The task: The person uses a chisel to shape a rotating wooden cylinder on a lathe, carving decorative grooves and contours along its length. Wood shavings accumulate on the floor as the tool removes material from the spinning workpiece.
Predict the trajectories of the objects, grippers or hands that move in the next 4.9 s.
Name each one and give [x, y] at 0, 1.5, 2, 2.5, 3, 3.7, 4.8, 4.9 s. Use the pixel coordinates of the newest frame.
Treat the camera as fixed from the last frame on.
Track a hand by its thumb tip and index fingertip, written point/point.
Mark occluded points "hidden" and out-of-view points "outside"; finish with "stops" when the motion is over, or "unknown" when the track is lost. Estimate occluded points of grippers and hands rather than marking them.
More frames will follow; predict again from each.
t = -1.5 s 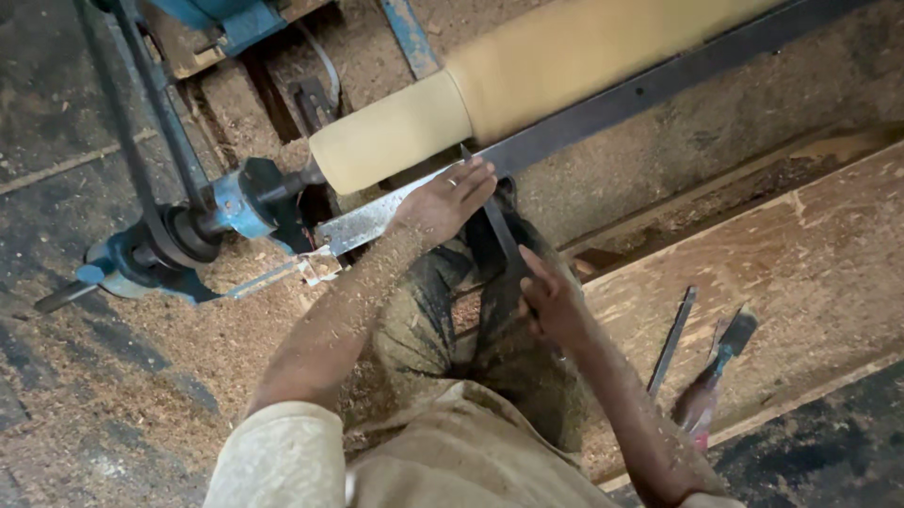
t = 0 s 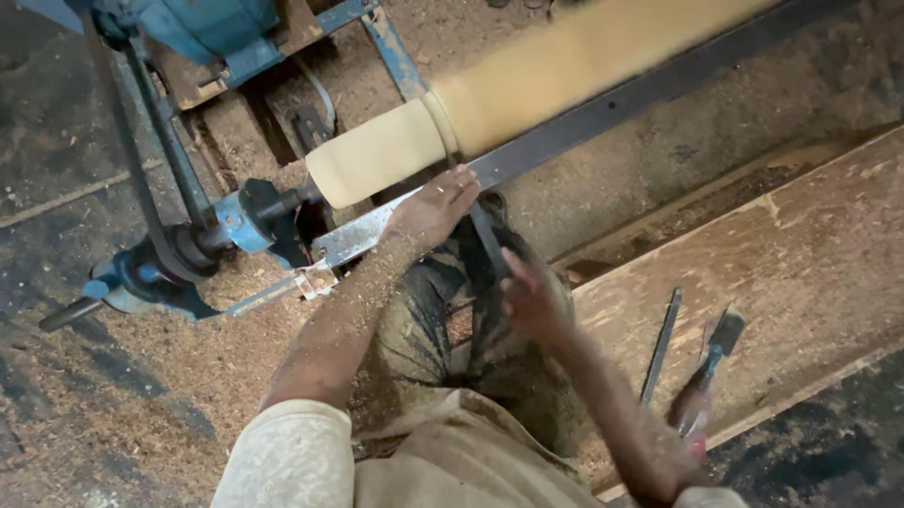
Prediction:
long flat steel chisel: [489, 243] [494, 237] [497, 240] [481, 250] [481, 244] [486, 241] [510, 271] [491, 226]
left hand: [455, 209]/[471, 183] [454, 209]/[471, 181] [450, 218]/[466, 189] [452, 212]/[461, 186] [451, 203]/[462, 179] [454, 205]/[469, 176] [495, 265]/[495, 270] [494, 243]/[496, 250]
right hand: [509, 291]/[502, 256] [511, 276]/[508, 240] [530, 281]/[521, 255] [496, 286]/[494, 258] [491, 284]/[490, 254] [499, 279]/[497, 251] [522, 304]/[529, 283] [510, 287]/[534, 249]

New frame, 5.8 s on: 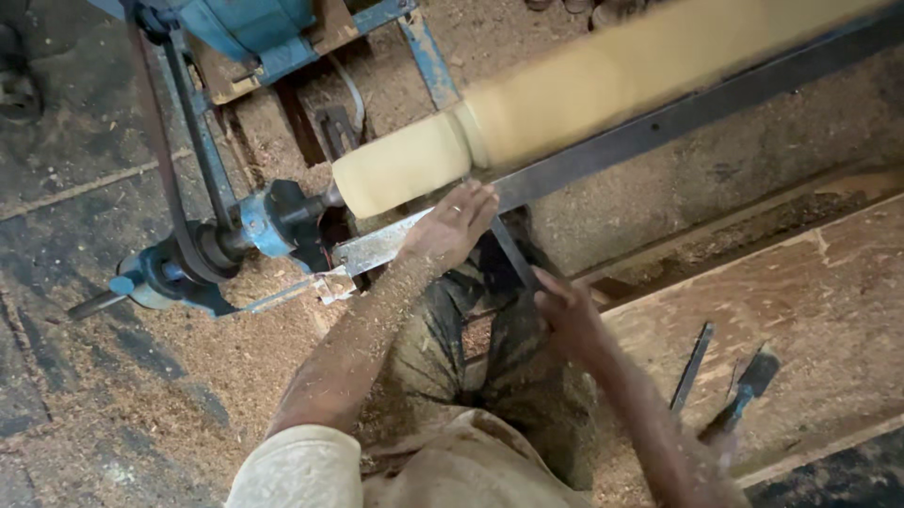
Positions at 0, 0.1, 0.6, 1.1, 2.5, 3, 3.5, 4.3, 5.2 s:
long flat steel chisel: [514, 257] [510, 257] [499, 255] [514, 250] [506, 266] [502, 309] [497, 275] [497, 267] [508, 312]
left hand: [472, 227]/[489, 196] [471, 221]/[488, 189] [475, 216]/[489, 184] [470, 222]/[480, 194] [482, 228]/[494, 188] [490, 295]/[478, 293] [489, 246]/[514, 220] [497, 236]/[514, 206] [502, 316]/[502, 301]
right hand: [535, 304]/[530, 271] [530, 301]/[528, 274] [507, 296]/[504, 269] [544, 299]/[534, 271] [516, 310]/[505, 278] [518, 341]/[519, 328] [498, 315]/[491, 308] [490, 310]/[496, 275] [541, 341]/[520, 314]

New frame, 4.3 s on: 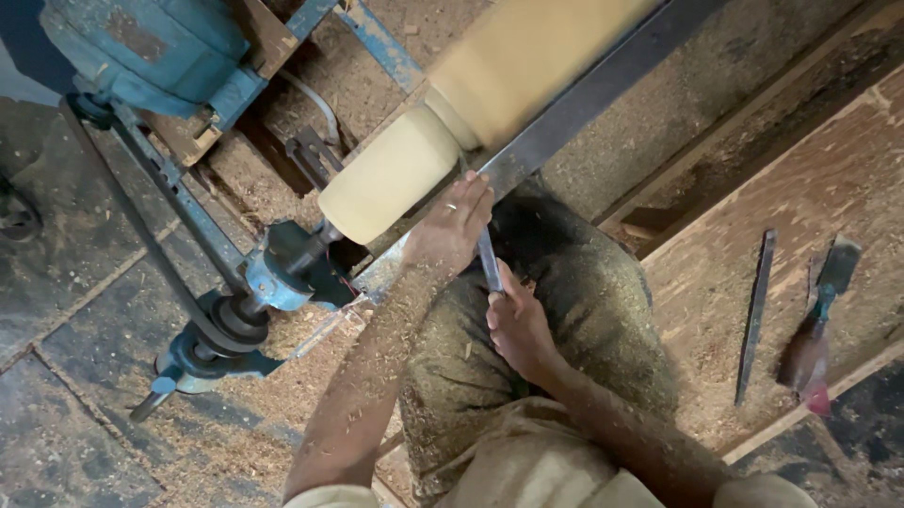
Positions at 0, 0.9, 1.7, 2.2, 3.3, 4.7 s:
long flat steel chisel: [487, 258] [505, 309] [427, 287] [435, 282] stops
left hand: [479, 227]/[488, 192] [502, 311]/[500, 293] [391, 265]/[390, 232] [397, 262]/[395, 229] [400, 248]/[393, 223] [401, 249]/[398, 220]
right hand: [491, 304]/[490, 265] [544, 334]/[512, 315] [450, 337]/[442, 299] [464, 330]/[457, 293] [469, 321]/[456, 284] [459, 330]/[451, 291]

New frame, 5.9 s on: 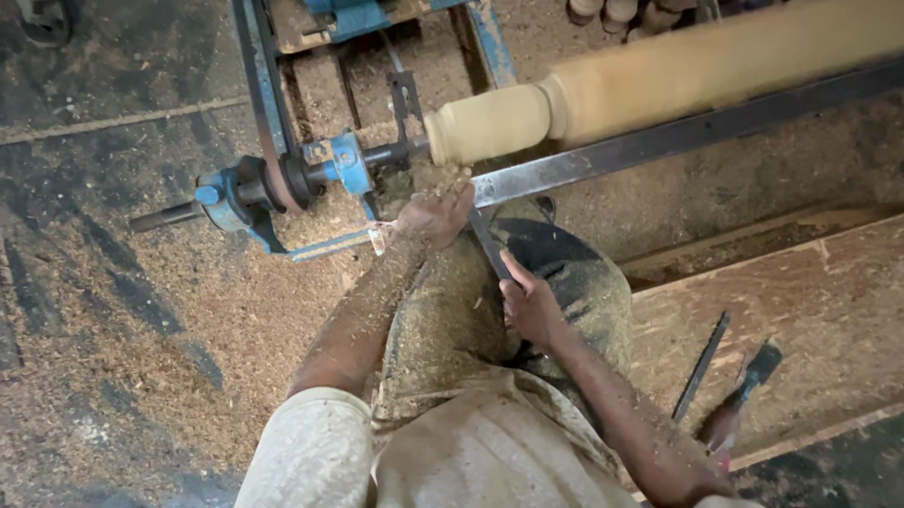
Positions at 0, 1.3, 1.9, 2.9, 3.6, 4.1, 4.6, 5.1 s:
long flat steel chisel: [490, 248] [492, 241] [451, 282] [486, 257] [486, 260] [492, 254] [497, 251] [485, 270]
left hand: [459, 204]/[467, 181] [469, 221]/[463, 186] [396, 284]/[382, 270] [468, 216]/[481, 195] [467, 216]/[471, 197] [464, 222]/[475, 197] [461, 219]/[469, 197] [460, 230]/[477, 208]
right hand: [503, 287]/[500, 256] [512, 277]/[506, 246] [478, 315]/[474, 284] [493, 305]/[497, 277] [494, 302]/[497, 272] [507, 292]/[506, 263] [516, 286]/[510, 254] [488, 311]/[491, 281]

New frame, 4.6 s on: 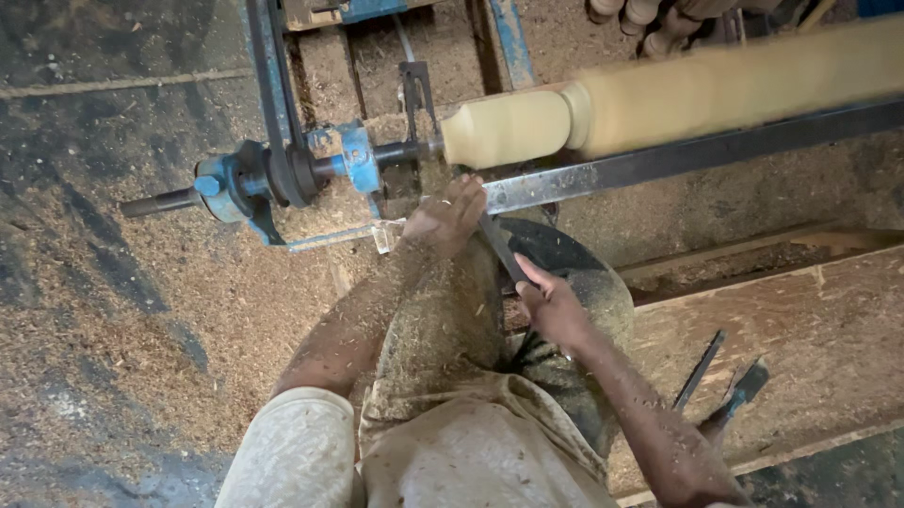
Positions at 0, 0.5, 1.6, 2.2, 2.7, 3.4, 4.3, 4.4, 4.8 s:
long flat steel chisel: [503, 251] [489, 270] [491, 256] [500, 251] [530, 265] [509, 267] [502, 255] [503, 255] [501, 262]
left hand: [467, 215]/[476, 192] [466, 227]/[486, 206] [460, 220]/[482, 194] [461, 217]/[474, 192] [406, 291]/[393, 251] [539, 291]/[535, 273] [478, 223]/[497, 194] [476, 224]/[496, 197] [473, 225]/[493, 204]
right hand: [521, 290]/[516, 256] [489, 312]/[494, 281] [502, 299]/[501, 269] [522, 288]/[516, 256] [523, 314]/[529, 285] [519, 322]/[524, 292] [511, 302]/[506, 271] [514, 301]/[510, 267] [512, 308]/[510, 277]

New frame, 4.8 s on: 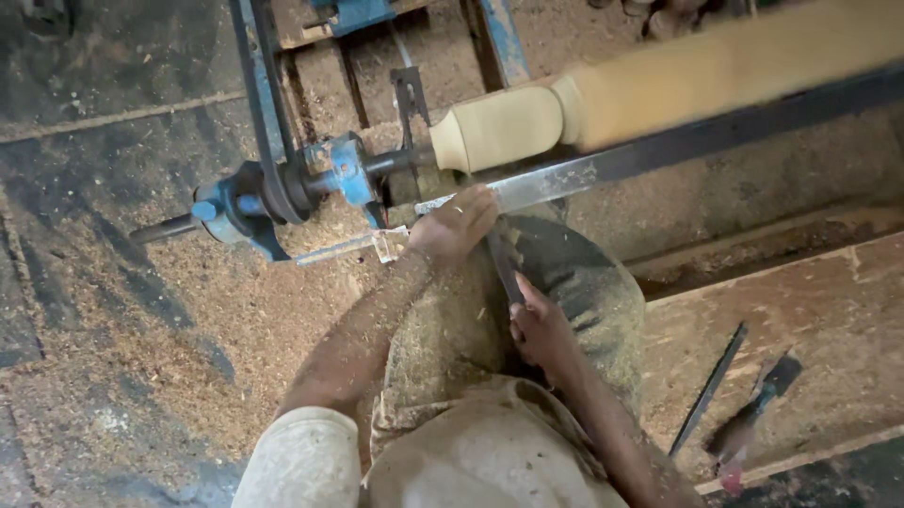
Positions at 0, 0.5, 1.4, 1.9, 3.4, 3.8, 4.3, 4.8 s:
left hand: [475, 229]/[493, 207] [478, 233]/[495, 208] [473, 230]/[493, 204] [480, 224]/[490, 200] [483, 222]/[494, 199] [475, 223]/[489, 199] [492, 216]/[492, 199] [491, 222]/[505, 199]

